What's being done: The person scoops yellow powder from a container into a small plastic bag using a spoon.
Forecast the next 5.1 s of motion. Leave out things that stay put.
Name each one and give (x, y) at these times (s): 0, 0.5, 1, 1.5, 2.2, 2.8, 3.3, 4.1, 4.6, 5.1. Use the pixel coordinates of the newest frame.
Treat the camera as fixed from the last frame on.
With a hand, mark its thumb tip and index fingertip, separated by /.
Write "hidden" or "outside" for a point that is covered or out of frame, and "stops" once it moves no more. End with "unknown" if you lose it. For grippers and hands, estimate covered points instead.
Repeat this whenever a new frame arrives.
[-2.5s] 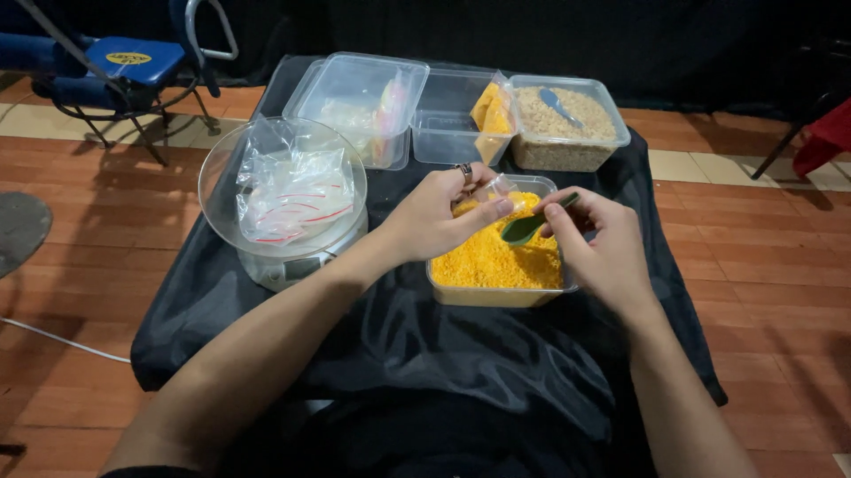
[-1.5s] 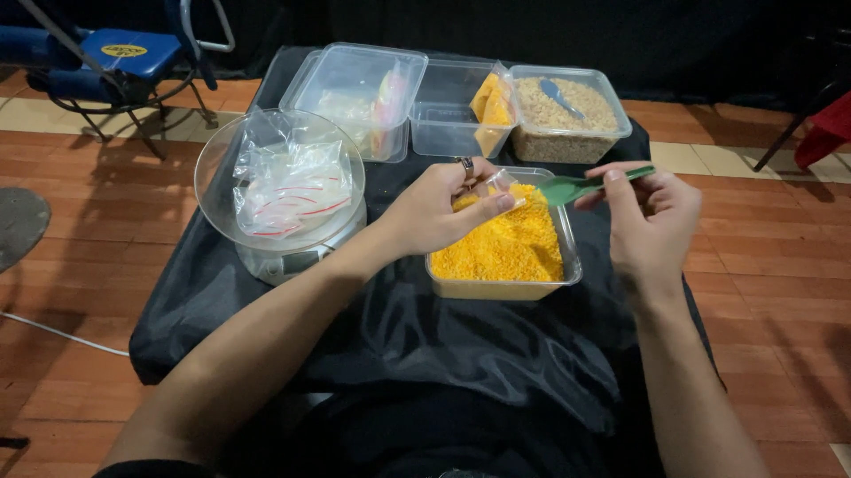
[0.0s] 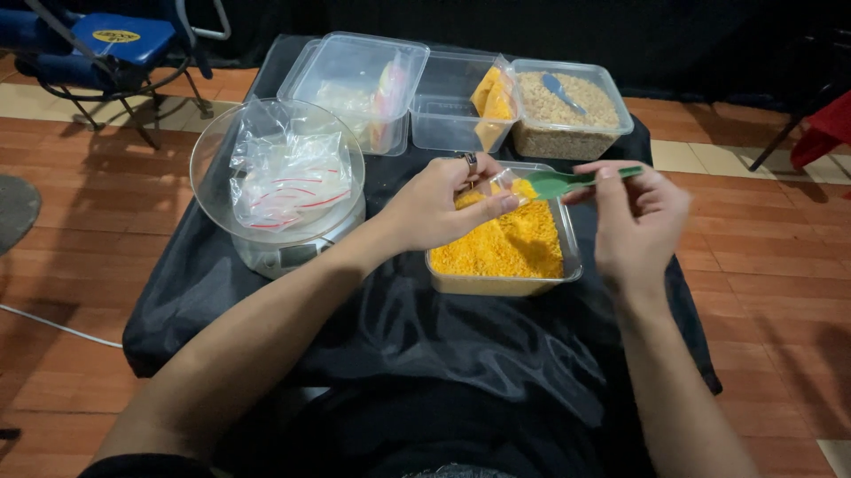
green plastic spoon: (580, 179) (572, 196) (570, 203) (587, 171) (535, 203) (545, 207) (561, 203) (533, 218) (589, 182) (578, 191)
small clear plastic bag: (488, 189) (487, 189) (487, 188) (490, 182) (478, 168) (476, 177) (486, 187) (482, 190) stops
left hand: (513, 202)/(510, 189) (511, 204)/(508, 190) (512, 201)/(508, 189) (514, 195)/(510, 184) (498, 172)/(506, 156) (499, 173)/(507, 154) (515, 197)/(515, 166) (516, 196)/(517, 167) (517, 202)/(519, 176) (517, 204)/(515, 170)
right hand: (606, 166)/(572, 169) (592, 174)/(567, 186) (585, 181)/(561, 191) (612, 158)/(589, 156) (550, 195)/(534, 194) (563, 191)/(545, 197) (581, 190)/(557, 194) (548, 202)/(530, 208) (614, 163)/(589, 170) (603, 172)/(576, 176)

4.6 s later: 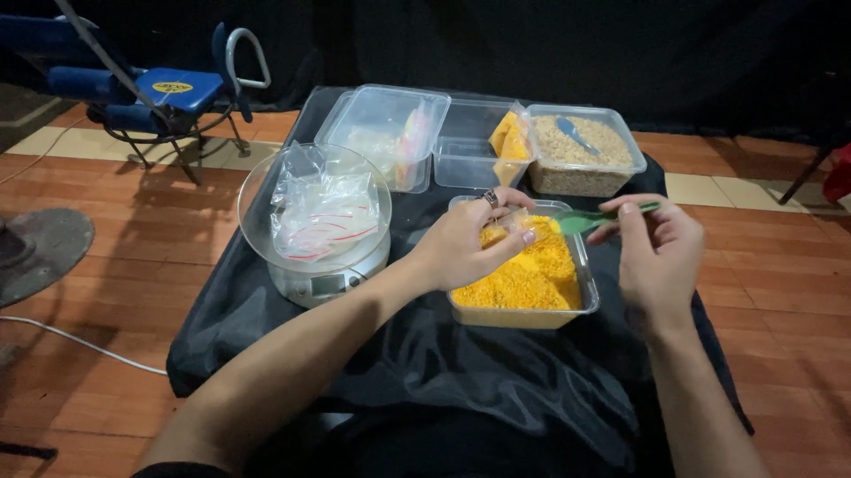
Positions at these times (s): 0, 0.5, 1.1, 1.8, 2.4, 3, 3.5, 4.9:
green plastic spoon: (601, 216) (591, 225) (586, 235) (564, 242) (550, 249) (566, 241) (554, 226) (564, 245)
right hand: (624, 199)/(601, 206) (614, 208)/(588, 212) (604, 221)/(577, 227) (572, 237)/(562, 233) (546, 251)/(540, 246) (583, 225)/(564, 234) (577, 223)/(557, 216) (582, 232)/(561, 235)

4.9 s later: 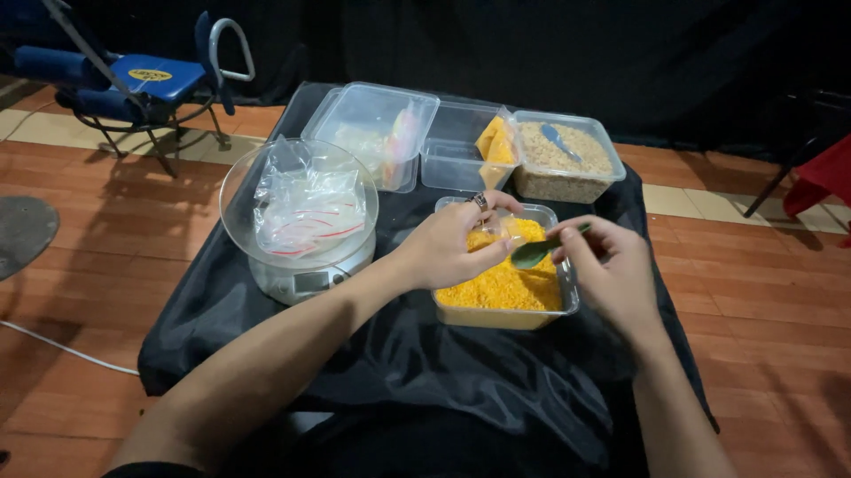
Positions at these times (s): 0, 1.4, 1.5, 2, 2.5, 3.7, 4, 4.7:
green plastic spoon: (549, 244) (554, 241) (575, 230) (568, 224) (561, 236) (531, 248) (544, 245) (567, 220)
small clear plastic bag: (489, 232) (490, 233) (491, 233) (490, 234) (491, 233) (482, 206) (488, 215) (491, 224)
left hand: (512, 246)/(516, 211) (513, 245)/(519, 209) (513, 245)/(518, 208) (510, 247)/(518, 211) (511, 246)/(519, 210) (502, 217)/(512, 166) (502, 219)/(515, 174) (508, 231)/(517, 193)
right hand: (567, 232)/(546, 234) (574, 226)/(551, 230) (593, 218)/(567, 219) (589, 215)/(562, 215) (579, 224)/(554, 225) (542, 245)/(525, 243) (557, 239)/(535, 237) (586, 216)/(563, 211)

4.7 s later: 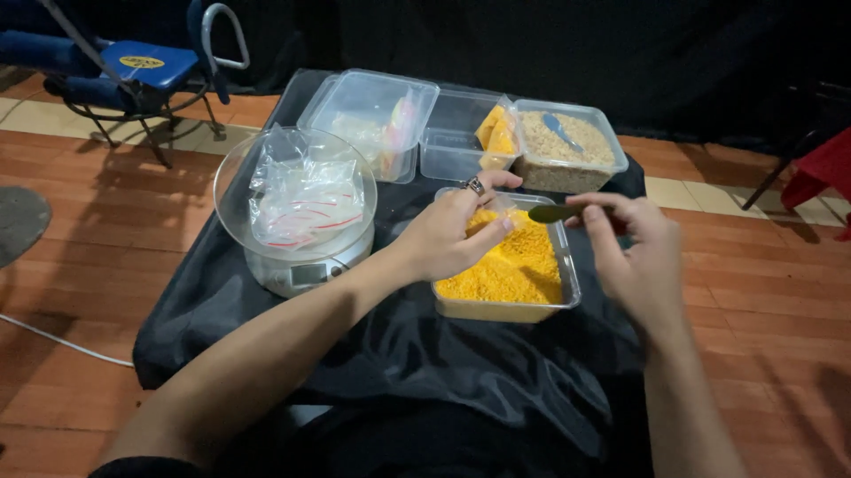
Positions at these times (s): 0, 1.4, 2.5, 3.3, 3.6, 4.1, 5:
green plastic spoon: (569, 211) (563, 233) (535, 221) (538, 226) (553, 220) (580, 199) (548, 205)
right hand: (588, 207)/(565, 202) (572, 231)/(569, 229) (539, 221)/(530, 213) (550, 225)/(537, 219) (567, 219)/(549, 212) (607, 200)/(582, 192) (577, 208)/(555, 200)

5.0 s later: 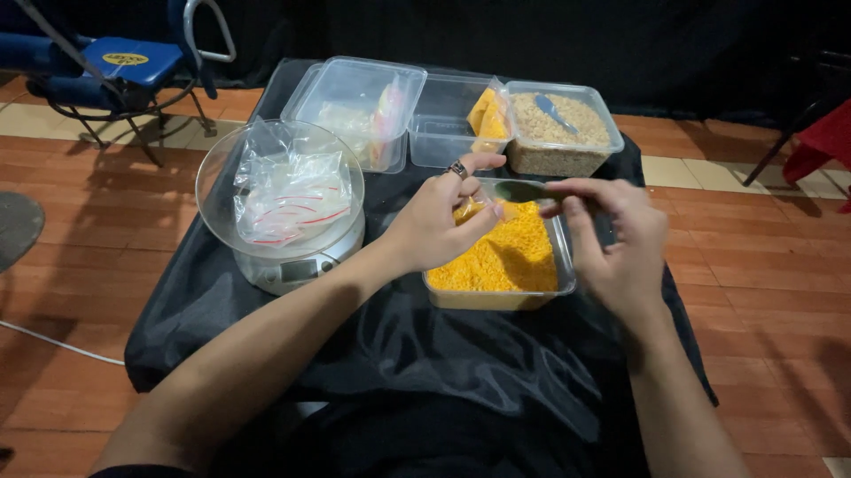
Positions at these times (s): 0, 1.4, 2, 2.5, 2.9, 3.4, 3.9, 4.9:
green plastic spoon: (543, 193) (529, 241) (580, 198) (562, 214) (544, 235) (521, 205) (549, 184) (558, 228)
small clear plastic bag: (475, 203) (477, 206) (480, 209) (479, 209) (479, 209) (480, 210) (481, 197) (510, 213)
left hand: (499, 213)/(504, 168) (501, 218)/(502, 167) (509, 218)/(511, 169) (503, 221)/(504, 168) (503, 222)/(505, 168) (505, 226)/(510, 170) (500, 218)/(504, 155) (548, 234)/(533, 193)
right hand: (572, 195)/(549, 188) (538, 228)/(528, 233) (606, 182)/(580, 191) (584, 199)/(564, 207) (559, 223)/(541, 228) (543, 203)/(521, 201) (576, 193)/(561, 210) (496, 262)/(511, 194)

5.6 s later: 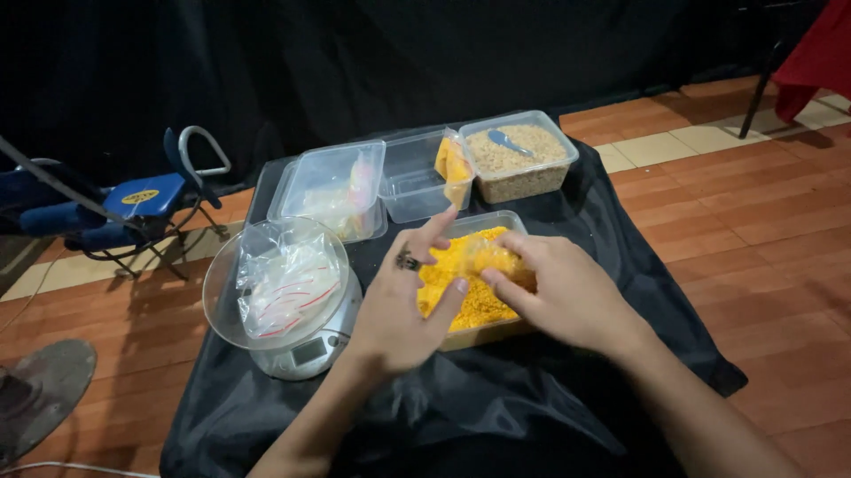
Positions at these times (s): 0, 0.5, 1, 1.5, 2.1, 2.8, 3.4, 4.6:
green plastic spoon: (499, 269) (499, 269) (499, 269) (499, 269) (499, 269) (504, 258) (492, 270) (472, 252)
small clear plastic bag: (495, 259) (493, 264) (478, 245) (484, 259) (454, 261) (423, 274) (397, 280) (404, 274)
left hand: (460, 281)/(454, 216) (450, 280)/(443, 224) (464, 252)/(463, 247) (496, 293)/(472, 256) (458, 274)/(461, 251) (464, 279)/(429, 236) (429, 272)/(401, 248) (431, 269)/(415, 247)
right hand: (488, 283)/(486, 257) (483, 282)/(486, 266) (488, 254)/(465, 232) (502, 242)/(462, 233) (509, 226)/(479, 198) (513, 264)/(518, 257) (497, 264)/(499, 259) (485, 243)/(479, 240)

